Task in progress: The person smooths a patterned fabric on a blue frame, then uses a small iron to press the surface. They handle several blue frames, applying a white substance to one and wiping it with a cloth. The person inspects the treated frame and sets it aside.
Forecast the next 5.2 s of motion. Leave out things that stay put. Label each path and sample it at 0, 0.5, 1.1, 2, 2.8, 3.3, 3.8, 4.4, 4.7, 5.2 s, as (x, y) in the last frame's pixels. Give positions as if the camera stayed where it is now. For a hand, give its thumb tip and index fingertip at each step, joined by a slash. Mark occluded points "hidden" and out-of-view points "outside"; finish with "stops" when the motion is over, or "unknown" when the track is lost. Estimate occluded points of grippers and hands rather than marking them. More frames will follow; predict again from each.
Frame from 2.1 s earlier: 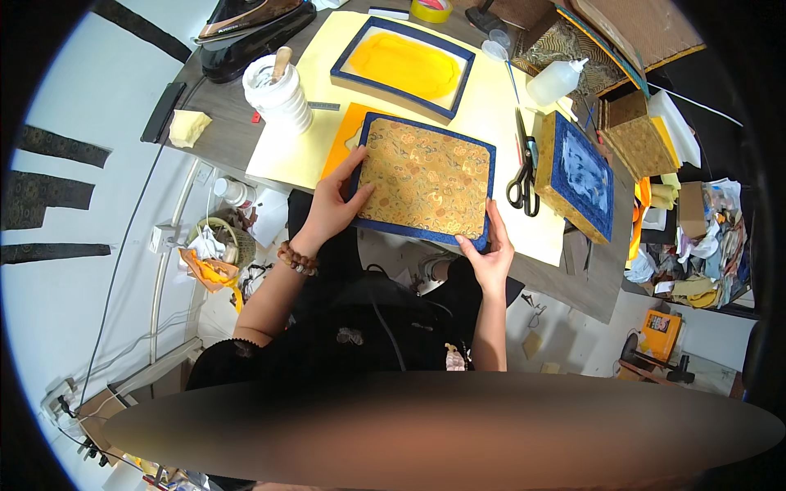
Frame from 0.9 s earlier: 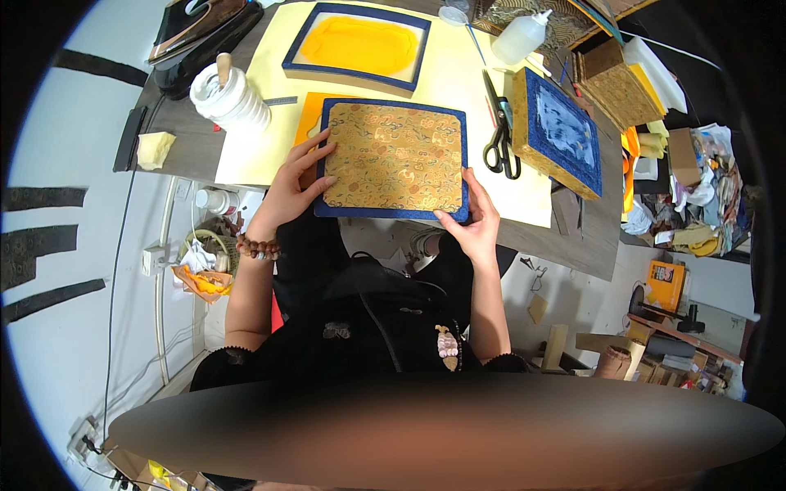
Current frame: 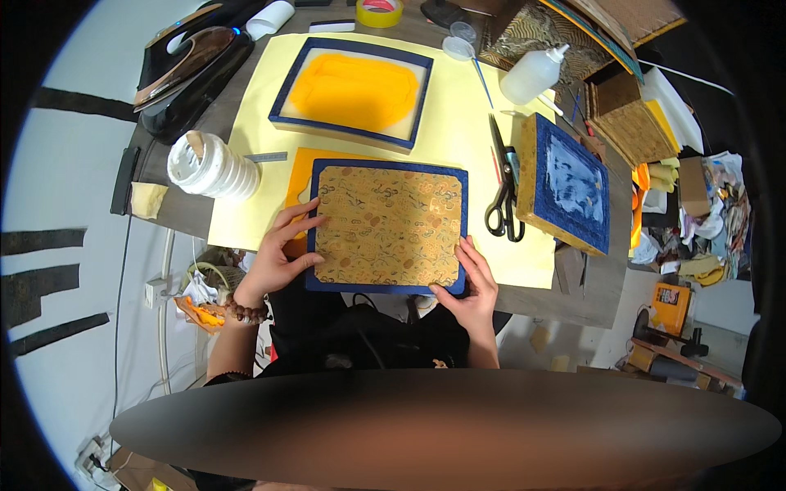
left hand: (323, 261)/(325, 216) (320, 218)/(333, 166) stops

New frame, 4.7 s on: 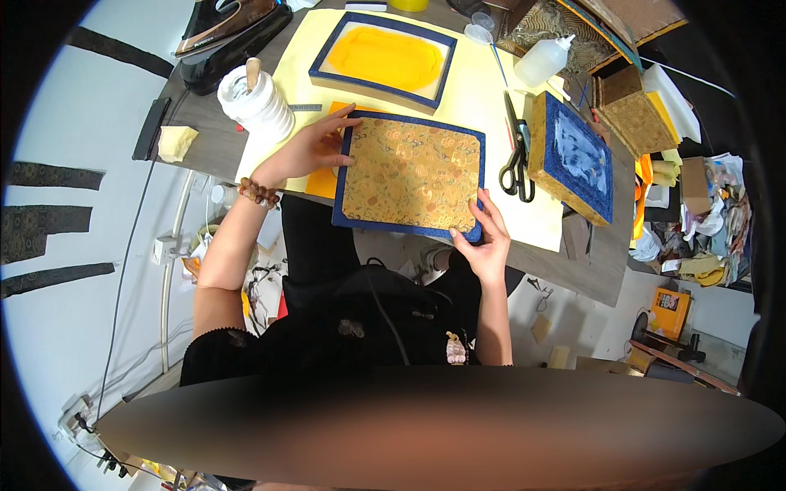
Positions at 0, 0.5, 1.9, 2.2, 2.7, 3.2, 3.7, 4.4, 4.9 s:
left hand: (348, 162)/(361, 122) (346, 163)/(361, 123) (396, 175)/(384, 129) (399, 176)/(386, 128) (354, 214)/(354, 166) (347, 208)/(358, 171) (406, 220)/(412, 176) (401, 161)/(391, 115) (398, 155)/(401, 118)
right hand: (454, 230)/(469, 203) (451, 231)/(469, 201) (396, 165)/(414, 130) (438, 167)/(460, 133) (456, 228)/(474, 189) (460, 227)/(477, 189) (418, 199)/(422, 162) (431, 156)/(453, 121) (435, 147)/(450, 125)

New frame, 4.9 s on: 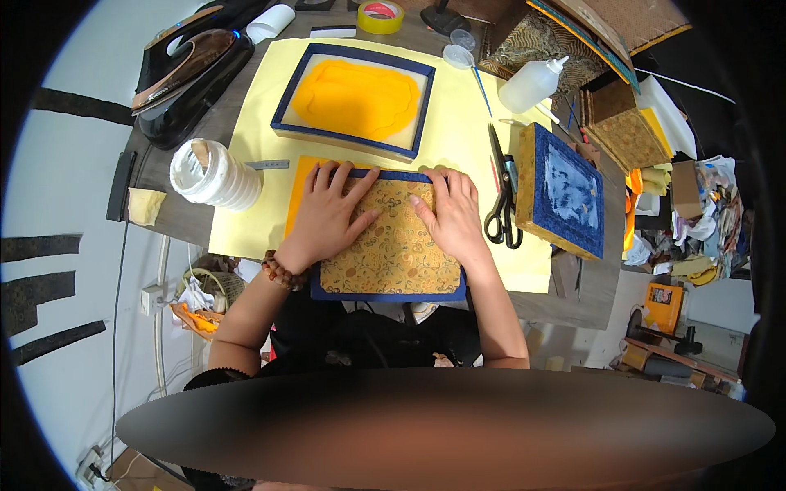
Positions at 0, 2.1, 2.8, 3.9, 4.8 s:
brown and copper cordless iron: (184, 66) (184, 66) (184, 66) (156, 25) (410, 204)
left hand: (375, 211)/(376, 169) (409, 256)/(415, 197) (353, 219)/(319, 173) (385, 265)/(377, 215) (340, 271)/(328, 243)
right hand: (414, 197)/(430, 169) (398, 106)/(394, 96) (453, 230)/(465, 219) outside (398, 172)/(415, 141)

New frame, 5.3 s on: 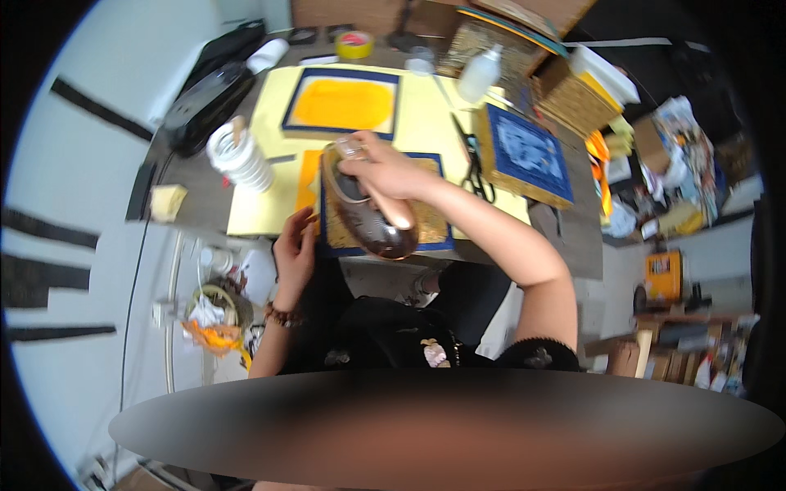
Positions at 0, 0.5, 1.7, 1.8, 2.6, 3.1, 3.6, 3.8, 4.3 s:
blue box with gold sides and white glue smear: (526, 152) (526, 152) (532, 148) (540, 143) (533, 199) (540, 213) (550, 233) (552, 238) (530, 212)
left hand: (310, 225)/(309, 208) (301, 226)/(299, 213) (504, 237)/(507, 232) (505, 238)/(507, 234) (467, 166)/(498, 173) (462, 182)/(491, 185) (492, 233)/(499, 188) (494, 244)/(503, 193) (439, 176)/(476, 181)
right hand: (341, 166)/(352, 149) (495, 206)/(491, 200) (546, 163)/(535, 165) (561, 164)/(546, 164) (539, 246)/(536, 234) (532, 274)/(533, 246) (523, 282)/(529, 249) (521, 283)/(528, 248) (508, 282)/(536, 254)

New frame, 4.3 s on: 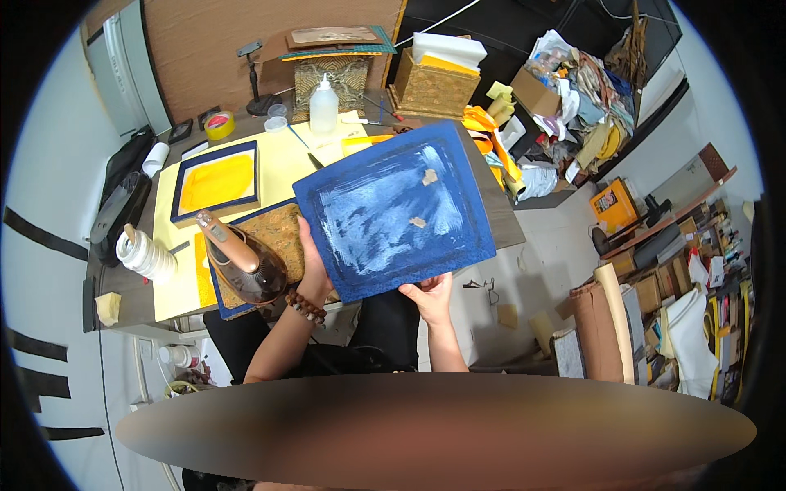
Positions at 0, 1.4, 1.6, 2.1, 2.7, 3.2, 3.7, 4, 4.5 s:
blue box with gold sides and white glue smear: (393, 211) (403, 220) (404, 220) (389, 222) (393, 225) (381, 221) (324, 175) (381, 228) (426, 228)
gray-brown sandpaper piece: hidden hidden hidden hidden hidden hidden (433, 200) (446, 175) (447, 168)
slim gray craft knife: hidden hidden hidden hidden hidden hidden (463, 200) (463, 189) (464, 171)
left hand: (298, 216)/(341, 206) (322, 218)/(365, 213) (319, 217)/(364, 211) (292, 216)/(325, 204) (299, 220)/(339, 209) (289, 215)/(323, 206) (244, 205)/(266, 182) (306, 210)/(332, 209) (370, 206)/(390, 209)
right hand: (400, 285)/(425, 247) (390, 283)/(422, 245) (394, 283)/(424, 247) (487, 255)/(476, 232) (494, 264)/(478, 238) (484, 245)/(474, 226) (429, 216)/(442, 199) (446, 185)/(457, 172) (498, 223)/(475, 219)

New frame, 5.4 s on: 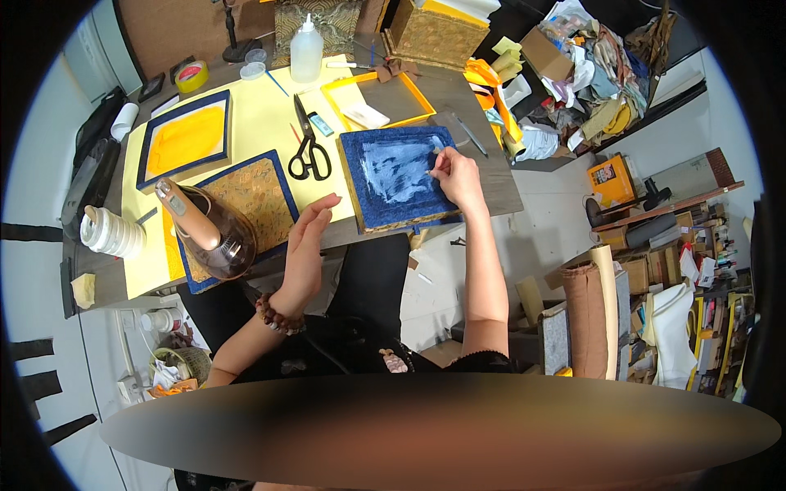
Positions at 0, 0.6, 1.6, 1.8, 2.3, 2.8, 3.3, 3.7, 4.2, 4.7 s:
left hand: (323, 212)/(339, 201) (321, 217)/(340, 214) (335, 226)/(348, 220) (334, 227)/(348, 221) (335, 229)/(348, 224) (336, 230)/(351, 228) (337, 230)/(352, 228) (339, 263)/(356, 257) (183, 279)/(184, 268) (217, 280)/(214, 272)
right hand: (434, 173)/(440, 168) (445, 165)/(441, 161) (452, 150)/(447, 147) (453, 151)/(447, 149) (454, 151)/(447, 150) (442, 149)/(443, 142) (449, 147)/(451, 144) (422, 155)/(427, 151) (209, 176)/(216, 145) (196, 232)/(174, 203)

